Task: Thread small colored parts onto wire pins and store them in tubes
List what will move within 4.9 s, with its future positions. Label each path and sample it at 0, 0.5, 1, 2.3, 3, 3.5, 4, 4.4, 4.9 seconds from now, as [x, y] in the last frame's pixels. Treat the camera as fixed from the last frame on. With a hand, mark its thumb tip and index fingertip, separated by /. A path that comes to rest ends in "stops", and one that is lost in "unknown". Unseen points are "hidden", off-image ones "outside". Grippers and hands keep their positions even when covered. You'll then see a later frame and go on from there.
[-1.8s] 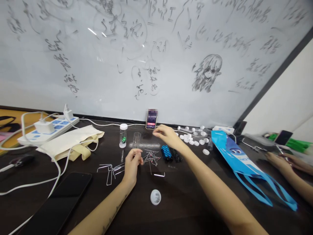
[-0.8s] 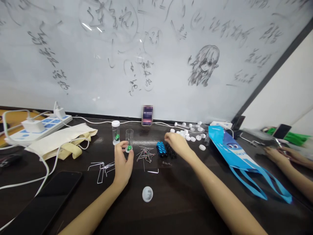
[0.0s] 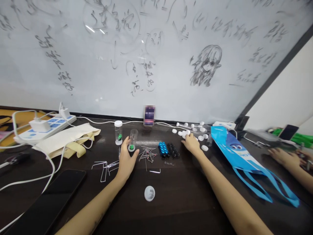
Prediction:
clear tube with green part: [133, 141] [138, 145] [147, 154] [128, 134] stops
white tube cap: hidden [175, 133] [156, 143] [128, 124] [126, 123] stops
left hand: [137, 149]/[129, 136] [141, 150]/[139, 146] [153, 160]/[151, 152] [147, 158]/[148, 153] [143, 157]/[145, 151] [145, 160]/[149, 160] [139, 164]/[147, 160] [142, 161]/[143, 159] [140, 162]/[143, 164]
right hand: [183, 140]/[186, 138] [173, 135]/[173, 131] [156, 149]/[152, 142] [129, 130]/[126, 118] [163, 142]/[161, 143] [163, 159]/[163, 158] [185, 141]/[185, 137] [186, 140]/[189, 138] [183, 141]/[185, 138]

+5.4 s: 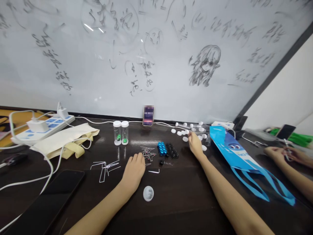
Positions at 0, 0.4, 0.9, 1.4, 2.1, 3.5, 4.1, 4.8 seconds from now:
empty clear tube: hidden hidden hidden [127, 136] [131, 143] stops
white tube cap: hidden hidden hidden [135, 124] [146, 140] stops
small black bead part: [161, 163] [161, 163] [161, 163] [161, 163] [161, 163] [161, 163] [144, 176] [144, 178]
left hand: [140, 162]/[143, 164] [145, 162]/[148, 160] [136, 151]/[135, 147] [131, 151]/[131, 145] [129, 152]/[129, 144] [141, 168]/[144, 176] [139, 182]/[142, 177] [145, 182]/[146, 178]
right hand: [190, 136]/[188, 134] [189, 136]/[190, 133] [177, 123]/[180, 121] [131, 129]/[134, 127] [146, 139]/[143, 138] [161, 158]/[161, 160] [146, 175]/[143, 173] [151, 169]/[150, 166]

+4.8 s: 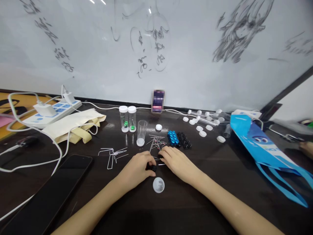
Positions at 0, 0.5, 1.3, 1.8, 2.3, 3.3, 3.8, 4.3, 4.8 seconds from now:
small black bead part: [153, 168] [150, 161] [151, 163] [154, 165] [155, 166] [153, 164] stops
silver hex key: [162, 164] [162, 164] [162, 164] [162, 164] [162, 164] [163, 164] [166, 150] [177, 136] [160, 174]
left hand: [155, 173]/[156, 168] [153, 164]/[151, 162] [155, 167]/[157, 163] [156, 168]/[160, 165] [157, 170]/[162, 167] [157, 172]/[158, 163] [159, 171]/[158, 164] [155, 165]/[160, 163] [156, 169]/[156, 160]
right hand: [161, 159]/[160, 156] [160, 159]/[161, 163] [173, 154]/[164, 155] [170, 156]/[165, 156] [170, 158]/[161, 158] [168, 163]/[169, 165] [170, 150]/[170, 152] [180, 136]/[180, 139] [163, 170]/[164, 175]

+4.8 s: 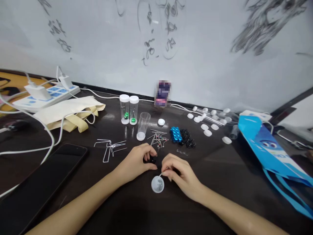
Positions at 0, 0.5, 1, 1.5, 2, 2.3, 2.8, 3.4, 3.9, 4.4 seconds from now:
small black bead part: [153, 159] [153, 160] [154, 162] [154, 160] [153, 156] [152, 153] stops
silver hex key: [161, 174] [162, 174] [162, 179] [162, 179] [162, 180] [161, 178] [157, 177] [159, 182] stops
left hand: [157, 167]/[157, 158] [157, 164]/[156, 160] [159, 169]/[160, 162] [160, 165]/[158, 161] [159, 161]/[156, 158] [157, 157]/[155, 155] stops
right hand: [165, 169]/[165, 175] [171, 167]/[163, 171] [168, 175]/[164, 181] [166, 175]/[164, 182] [167, 176]/[164, 183] [168, 172]/[164, 178] [164, 173]/[161, 177] [167, 178]/[161, 182] stops

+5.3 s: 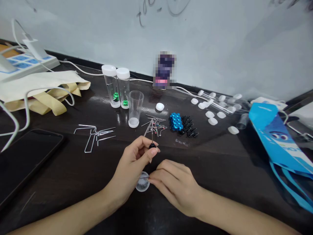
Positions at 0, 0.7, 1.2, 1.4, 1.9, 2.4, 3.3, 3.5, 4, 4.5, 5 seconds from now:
thin wire pin: [152, 134] [148, 131] [145, 134] [149, 134] [150, 134] hidden hidden hidden [147, 136] [147, 136] [144, 130]
silver hex key: [146, 178] [155, 166] [161, 148] [162, 150] [160, 148] [160, 148] [160, 150] [160, 150] [159, 151] [158, 153] [157, 145]
left hand: [159, 148]/[158, 148] [155, 144]/[154, 142] [160, 154]/[155, 144] [158, 154]/[160, 145] [153, 143]/[157, 142] [155, 150]/[156, 145] [157, 154]/[149, 146] [157, 154]/[150, 147] [157, 156]/[155, 148] [155, 153]/[156, 152] [153, 143]/[151, 147]
right hand: [153, 179]/[151, 182] [160, 160]/[164, 165] [167, 152]/[167, 152] [167, 152]/[167, 154] [166, 151]/[166, 156] [166, 152]/[167, 156] [165, 152]/[166, 158] [165, 153]/[165, 158] [166, 154]/[165, 160] [163, 154]/[165, 162] [162, 156]/[159, 145]

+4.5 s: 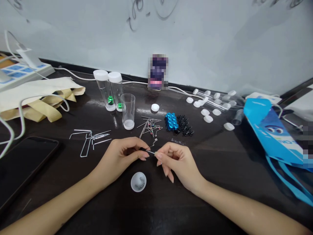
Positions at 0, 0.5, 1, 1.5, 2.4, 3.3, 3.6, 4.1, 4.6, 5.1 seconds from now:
thin wire pin: [141, 136] [138, 131] [142, 132] [142, 134] [140, 134] [142, 135] [150, 143] [144, 139] [142, 134] [139, 134]
silver hex key: [153, 153] [151, 146] [152, 151] [150, 151] [149, 148] [150, 153] [152, 154] [153, 155] [152, 151] [150, 146]
left hand: [149, 153]/[151, 152] [147, 143]/[146, 147] [149, 149]/[149, 152] [148, 149]/[147, 154] [148, 146]/[146, 152] [149, 150]/[148, 156] [149, 154]/[151, 159] [150, 152]/[150, 157] [150, 149]/[149, 155] [148, 145]/[146, 151]
right hand: [157, 154]/[160, 161] [156, 155]/[153, 145] [160, 149]/[154, 143] [161, 155]/[152, 151] [157, 157]/[149, 147] [161, 160]/[151, 154] [163, 158]/[150, 156] [164, 157]/[150, 155] [162, 153]/[152, 153] [158, 155]/[151, 148]

